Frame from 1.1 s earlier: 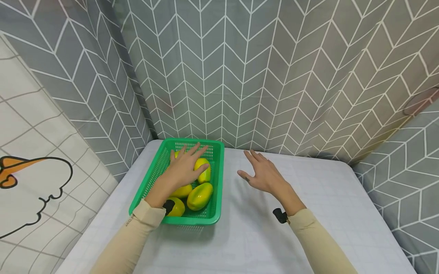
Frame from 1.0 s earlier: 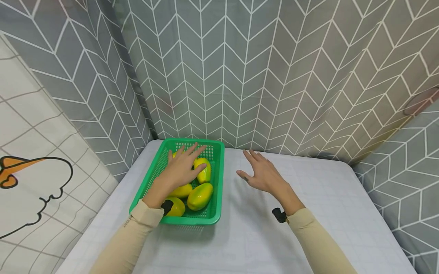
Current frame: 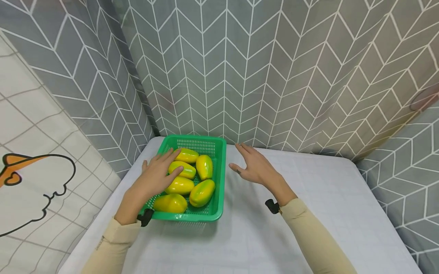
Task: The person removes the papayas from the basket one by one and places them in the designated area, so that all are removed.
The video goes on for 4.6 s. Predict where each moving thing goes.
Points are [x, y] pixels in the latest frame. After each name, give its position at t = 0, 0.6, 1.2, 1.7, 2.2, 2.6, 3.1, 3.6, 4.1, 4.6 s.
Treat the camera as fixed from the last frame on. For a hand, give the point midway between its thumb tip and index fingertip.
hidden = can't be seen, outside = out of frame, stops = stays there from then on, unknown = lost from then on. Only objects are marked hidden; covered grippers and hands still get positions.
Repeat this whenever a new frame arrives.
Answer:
left hand: [178, 160] [168, 164] [155, 172] [151, 177] [149, 180] [148, 182] stops
right hand: [232, 155] [225, 152] [216, 150] [208, 149] [200, 146] [194, 143] [192, 143] [190, 143] [190, 144] [189, 147]

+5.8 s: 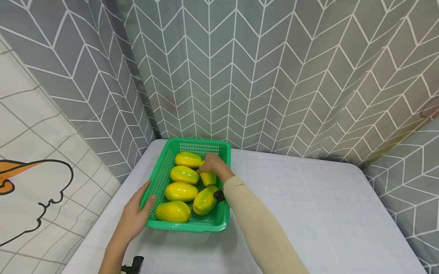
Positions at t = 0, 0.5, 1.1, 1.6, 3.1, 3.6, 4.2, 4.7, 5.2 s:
yellow-green papaya: [208, 175] [208, 175] [207, 172] [209, 169] [223, 158] [237, 158] [253, 168] [258, 175] [257, 179]
left hand: [148, 190] [148, 189] [148, 189] [143, 191] [134, 205] [134, 204] [134, 203] [135, 203] [139, 204]
right hand: [199, 165] [199, 166] [199, 162] [201, 158] [215, 148] [230, 149] [246, 160] [253, 166] [253, 171]

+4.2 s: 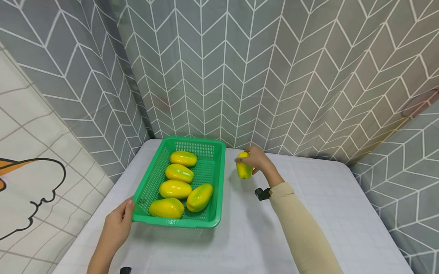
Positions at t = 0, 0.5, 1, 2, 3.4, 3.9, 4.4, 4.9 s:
yellow-green papaya: [244, 166] [250, 173] stops
right hand: [238, 158] [246, 165] [245, 169] [246, 168] [251, 162] [248, 153] [241, 145] [230, 140]

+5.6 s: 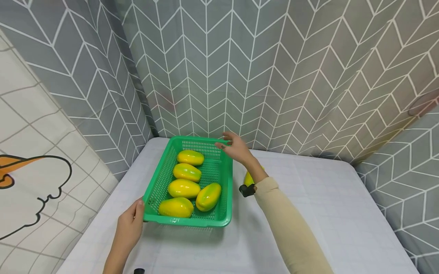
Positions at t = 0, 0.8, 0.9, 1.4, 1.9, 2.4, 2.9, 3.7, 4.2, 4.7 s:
right hand: [217, 138] [201, 141] [199, 141] [193, 143] [190, 145] [188, 147] [186, 151] [189, 157] stops

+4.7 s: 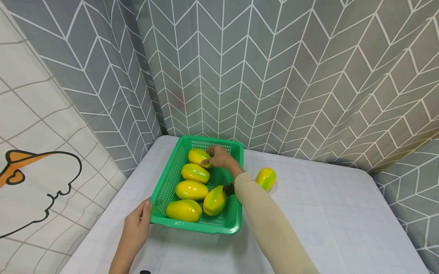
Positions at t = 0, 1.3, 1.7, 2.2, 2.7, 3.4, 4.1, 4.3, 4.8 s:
yellow-green papaya: [200, 158] [216, 143] [227, 140] [241, 141] [255, 145] [275, 153] [289, 169] [290, 173] [290, 182]
right hand: [201, 158] [219, 143] [229, 140] [243, 140] [257, 144] [278, 154] [294, 169] [295, 174] [295, 185]

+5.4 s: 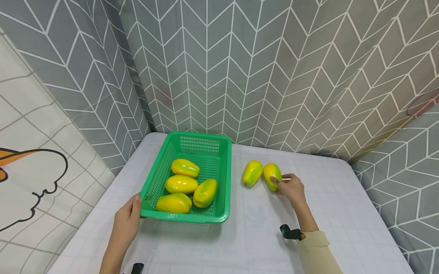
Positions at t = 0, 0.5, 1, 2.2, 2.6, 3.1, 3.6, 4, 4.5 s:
right hand: [278, 179] [277, 180] [282, 175] [263, 146] [250, 141] [231, 137] [218, 137] [207, 138] [198, 140]

